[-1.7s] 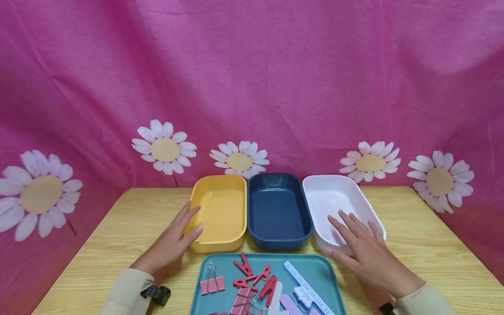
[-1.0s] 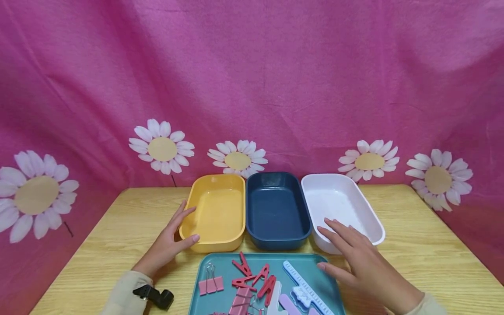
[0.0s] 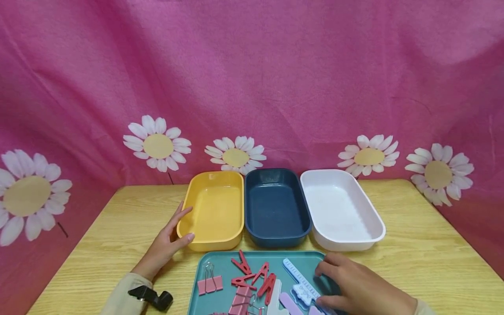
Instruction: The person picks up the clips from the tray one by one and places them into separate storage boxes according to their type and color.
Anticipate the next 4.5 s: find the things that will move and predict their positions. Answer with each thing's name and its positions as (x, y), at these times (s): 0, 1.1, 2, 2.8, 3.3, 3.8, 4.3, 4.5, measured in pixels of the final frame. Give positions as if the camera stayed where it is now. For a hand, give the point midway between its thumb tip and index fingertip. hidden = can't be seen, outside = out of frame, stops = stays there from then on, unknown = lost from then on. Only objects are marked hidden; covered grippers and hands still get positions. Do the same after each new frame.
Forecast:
light blue bag clip: (304, 289) (303, 284) (303, 282) (305, 275) (305, 267) (308, 251) (315, 234) (318, 228)
right hand: (315, 287) (312, 289) (312, 281) (312, 274) (314, 266) (320, 250) (328, 235) (330, 229)

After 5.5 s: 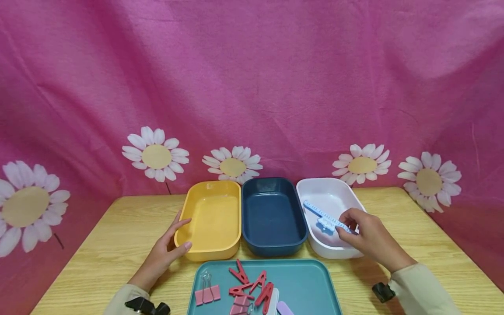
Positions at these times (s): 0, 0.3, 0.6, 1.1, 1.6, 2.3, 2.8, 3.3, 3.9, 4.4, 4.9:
light blue bag clip: (328, 221) (331, 219) (331, 219) (331, 227) (324, 236) stops
right hand: (337, 223) (339, 222) (341, 222) (340, 223) (339, 223) (337, 221) (334, 223) (329, 234) (324, 241) (315, 254) (306, 269)

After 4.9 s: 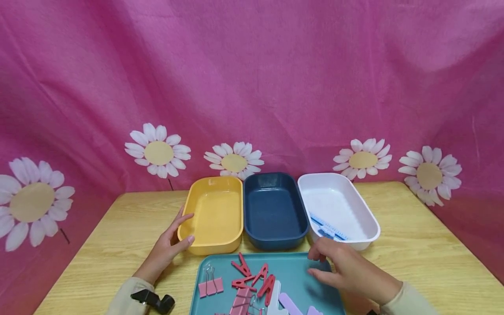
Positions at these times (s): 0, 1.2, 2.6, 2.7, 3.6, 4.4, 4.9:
purple bag clip: (295, 310) (295, 310) (288, 305) (290, 305) (307, 295) (316, 284) (321, 279)
right hand: (307, 262) (297, 299) (301, 307) (302, 305) (306, 285) (312, 273) (311, 264)

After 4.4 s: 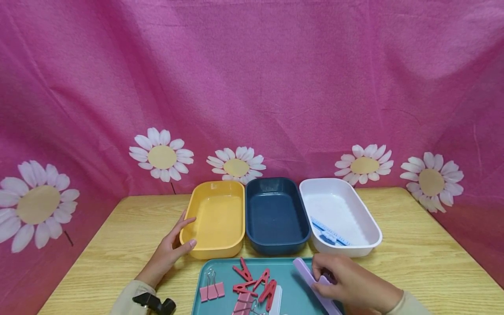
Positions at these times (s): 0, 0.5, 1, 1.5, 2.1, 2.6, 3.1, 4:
purple bag clip: (318, 288) (322, 283) (329, 269) (334, 249) (337, 232) (336, 219) (337, 222) (334, 229)
right hand: (314, 278) (313, 269) (315, 253) (322, 236) (326, 220) (326, 207) (327, 210) (324, 214)

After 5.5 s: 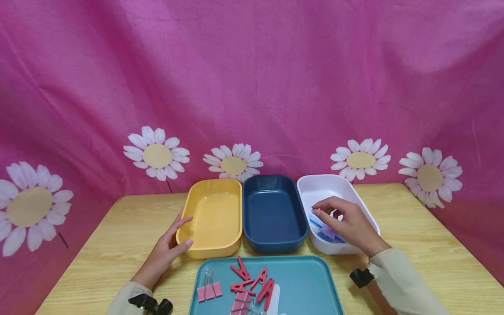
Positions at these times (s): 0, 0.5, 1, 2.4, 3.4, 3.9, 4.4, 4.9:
white bag clip: (273, 305) (273, 305) (273, 305) (276, 312) (283, 309) (283, 311) (280, 314) (281, 314)
right hand: (315, 210) (302, 225) (283, 253) (273, 296) (283, 306) stops

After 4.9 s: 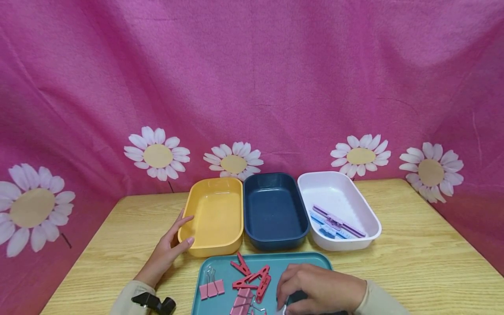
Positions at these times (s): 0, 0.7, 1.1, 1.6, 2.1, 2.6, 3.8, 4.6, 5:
white bag clip: (282, 311) (286, 308) (287, 304) (292, 293) (298, 283) (303, 273) (308, 241) (318, 226) (323, 221)
right hand: (283, 303) (285, 296) (289, 290) (295, 278) (301, 268) (307, 261) (317, 237) (325, 223) (330, 216)

